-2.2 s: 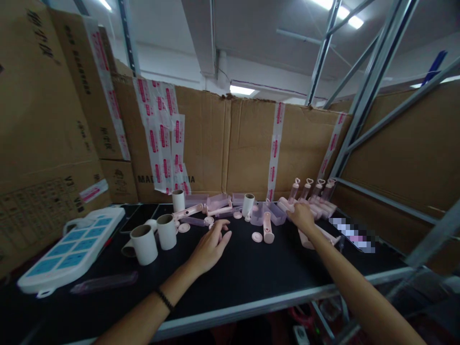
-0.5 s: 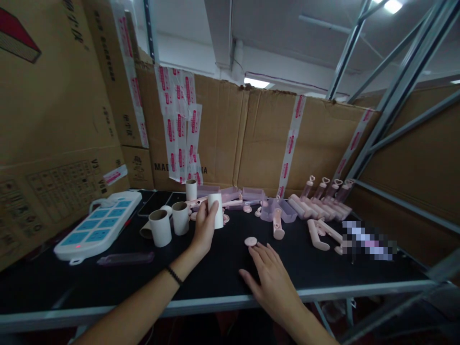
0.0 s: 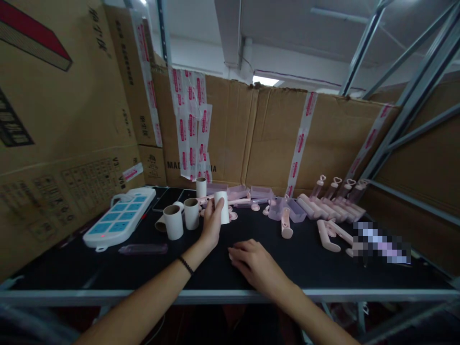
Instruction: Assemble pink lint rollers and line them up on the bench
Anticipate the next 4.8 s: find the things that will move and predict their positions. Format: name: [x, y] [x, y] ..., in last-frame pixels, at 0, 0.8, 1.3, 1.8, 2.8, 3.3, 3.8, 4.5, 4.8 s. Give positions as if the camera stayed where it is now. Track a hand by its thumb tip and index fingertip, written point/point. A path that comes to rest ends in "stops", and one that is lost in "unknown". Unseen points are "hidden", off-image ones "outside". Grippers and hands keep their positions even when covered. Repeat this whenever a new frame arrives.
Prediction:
white lint roll: [222, 207] [240, 214] [230, 211] [213, 202] [239, 209] [242, 209] [241, 209] [242, 210] [246, 214]
round pink end cap: [242, 234] [249, 207] hidden hidden hidden hidden hidden hidden hidden
round pink end cap: [204, 212] [204, 212] [204, 212] [219, 214] [257, 218] [258, 217] [256, 217] [258, 219] [254, 229]
left hand: [223, 199]/[223, 199] [247, 221]/[249, 204] [232, 208]/[229, 192] [206, 195]/[199, 192] [241, 208]/[230, 197] [243, 208]/[232, 199] [240, 206]/[232, 200] [242, 207]/[234, 203] [245, 209]/[241, 202]
right hand: [235, 260]/[228, 248] [252, 210]/[249, 203] [248, 202]/[242, 192] [212, 236]/[213, 228] [256, 222]/[263, 213] [258, 219]/[259, 211] [258, 221]/[259, 209] [257, 222]/[259, 211] [252, 227]/[259, 215]

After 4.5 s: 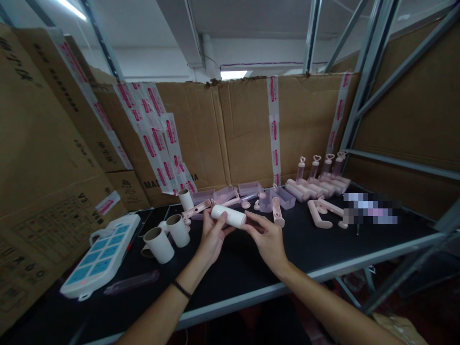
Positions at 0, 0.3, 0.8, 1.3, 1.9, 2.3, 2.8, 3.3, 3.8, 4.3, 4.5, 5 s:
white lint roll: [229, 217] [232, 220] [218, 215] [221, 216] [225, 218] [226, 218] [224, 216] [230, 218] [231, 221] [226, 223] [229, 224] [231, 225]
round pink end cap: [245, 221] [243, 232] [228, 225] hidden hidden hidden hidden hidden hidden hidden hidden hidden
pink roller holder frame: [277, 212] [277, 212] [277, 212] [281, 216] [268, 215] [239, 216] [243, 215] [241, 217] [241, 220] [236, 229] stops
left hand: [226, 214]/[219, 211] [229, 215]/[225, 208] [216, 210]/[214, 203] [220, 212]/[215, 202] [224, 214]/[221, 205] [225, 215]/[220, 206] [224, 213]/[213, 202] [230, 215]/[224, 206] [235, 221]/[229, 207] [233, 219]/[226, 206] [237, 219]/[229, 206] [238, 224]/[231, 203]
right hand: [244, 226]/[245, 213] [240, 232]/[245, 217] [282, 200]/[287, 206] [284, 213]/[287, 215] [267, 212]/[269, 206] [232, 207]/[232, 211] [242, 197]/[237, 209] [240, 199]/[238, 209] [241, 202]/[238, 209] [236, 204]/[233, 211] [238, 203]/[235, 210] [239, 205]/[237, 212]

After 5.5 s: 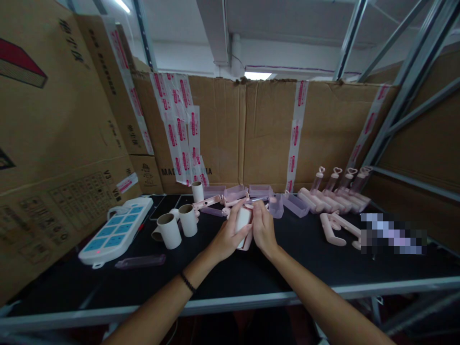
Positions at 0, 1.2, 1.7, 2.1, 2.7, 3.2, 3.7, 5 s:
white lint roll: [243, 225] [218, 214] [239, 212] [234, 212] [231, 212] [230, 215] [222, 226] [224, 228]
pink roller holder frame: [249, 232] [226, 207] [237, 204] [231, 203] [229, 203] [230, 206] [230, 219] [232, 221]
translucent purple handle: hidden hidden hidden hidden hidden [260, 198] [253, 206] [246, 210]
left hand: [250, 226]/[243, 199] [219, 202]/[206, 197] [235, 210]/[231, 202] [228, 208]/[224, 202] [227, 207]/[221, 201] [225, 206]/[220, 199] [222, 202]/[222, 199] [226, 204]/[224, 200]
right hand: [257, 207]/[252, 216] [231, 222]/[235, 220] [255, 201]/[252, 202] [258, 197]/[256, 194] [253, 206]/[253, 202] [268, 192]/[268, 190] [268, 197]/[266, 191] [260, 205]/[261, 202]

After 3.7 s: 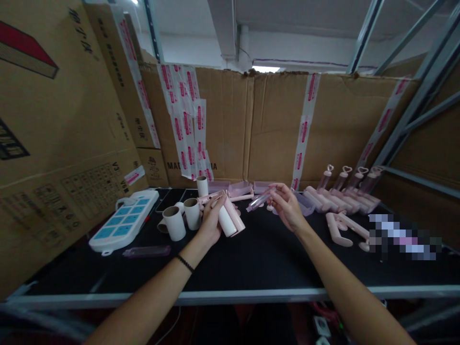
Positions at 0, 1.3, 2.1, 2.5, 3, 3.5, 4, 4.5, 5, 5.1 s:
white lint roll: [226, 220] [227, 223] [226, 224] [225, 226] [228, 223] [248, 232] stops
pink roller holder frame: [234, 214] [235, 216] [235, 218] [233, 221] [236, 218] [251, 224] stops
translucent purple handle: [258, 202] [250, 205] [249, 207] [247, 210] [248, 206] [252, 203] [246, 205] stops
pink heart-loop cap: hidden hidden hidden hidden hidden hidden [275, 197] [270, 197] [251, 188] [250, 189]
left hand: [227, 196]/[227, 194] [231, 198]/[229, 195] [231, 200]/[228, 198] [230, 200]/[227, 200] [231, 199]/[229, 196] [250, 216]/[249, 212] [250, 218]/[248, 216] stops
right hand: [273, 194]/[271, 187] [265, 201]/[266, 198] [262, 202]/[267, 202] [259, 205]/[263, 204] [261, 201]/[263, 199] [254, 200]/[252, 192] [268, 200]/[266, 196] [270, 202]/[270, 202] [255, 186]/[256, 185] [254, 186]/[254, 184]

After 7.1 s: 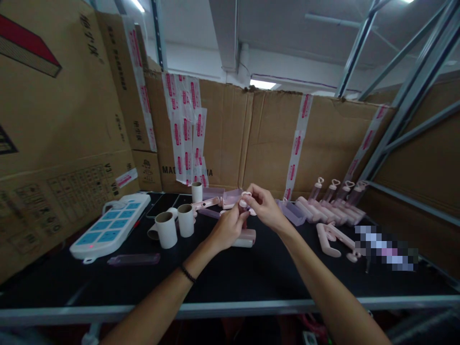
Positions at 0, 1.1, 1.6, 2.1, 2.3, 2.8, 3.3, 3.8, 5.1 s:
white lint roll: [242, 242] [242, 242] [242, 242] [242, 242] [242, 242] [242, 242] [240, 246] [264, 205] [276, 218]
pink roller holder frame: [246, 234] [246, 234] [246, 234] [246, 234] [246, 234] [246, 234] [244, 236] [272, 198] [277, 211]
translucent purple handle: [244, 219] [243, 222] [243, 220] [244, 221] [244, 221] [243, 221] [238, 219] [291, 188] [286, 194]
pink heart-loop cap: [244, 199] [244, 202] [242, 200] [243, 202] [243, 202] [242, 202] [241, 202] [308, 176] [292, 178]
left hand: [248, 212]/[249, 212] [248, 212]/[247, 220] [248, 213]/[249, 213] [248, 216]/[248, 216] [248, 215]/[250, 212] [247, 215]/[247, 219] [246, 214]/[246, 216] [225, 206]/[223, 198] [228, 207]/[227, 201]
right hand: [243, 197]/[250, 202] [244, 197]/[244, 201] [243, 196]/[246, 204] [243, 199]/[244, 205] [244, 199]/[245, 206] [252, 208]/[248, 199] [237, 244]/[236, 233] [271, 200]/[274, 202] [278, 210]/[282, 210]

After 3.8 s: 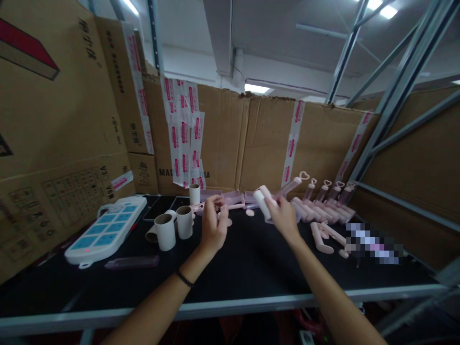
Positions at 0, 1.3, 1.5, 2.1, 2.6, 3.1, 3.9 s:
white lint roll: [262, 205] [273, 218] [276, 232] [265, 241] [265, 242] [265, 246] [288, 212]
pink roller holder frame: [269, 198] [274, 210] [277, 223] [266, 231] [266, 232] [266, 237] [293, 206]
translucent purple handle: [287, 189] [282, 195] [283, 204] [273, 213] [272, 215] [270, 218] [308, 195]
pink heart-loop cap: [302, 177] [287, 180] [288, 185] [277, 194] [276, 198] [274, 200] [320, 181]
translucent purple roller cover: [270, 218] [271, 225] [271, 238] [266, 250] [266, 249] [266, 251] [286, 216]
left hand: [224, 207]/[222, 199] [227, 208]/[226, 202] [243, 221]/[242, 211] [257, 251]/[252, 234] [257, 252]/[252, 235] [257, 251]/[255, 231] [256, 241]/[251, 223]
right hand: [268, 200]/[271, 202] [275, 211]/[279, 211] [278, 225]/[280, 222] [268, 238]/[267, 231] [267, 238]/[266, 231] [275, 233]/[268, 222] [289, 217]/[294, 208]

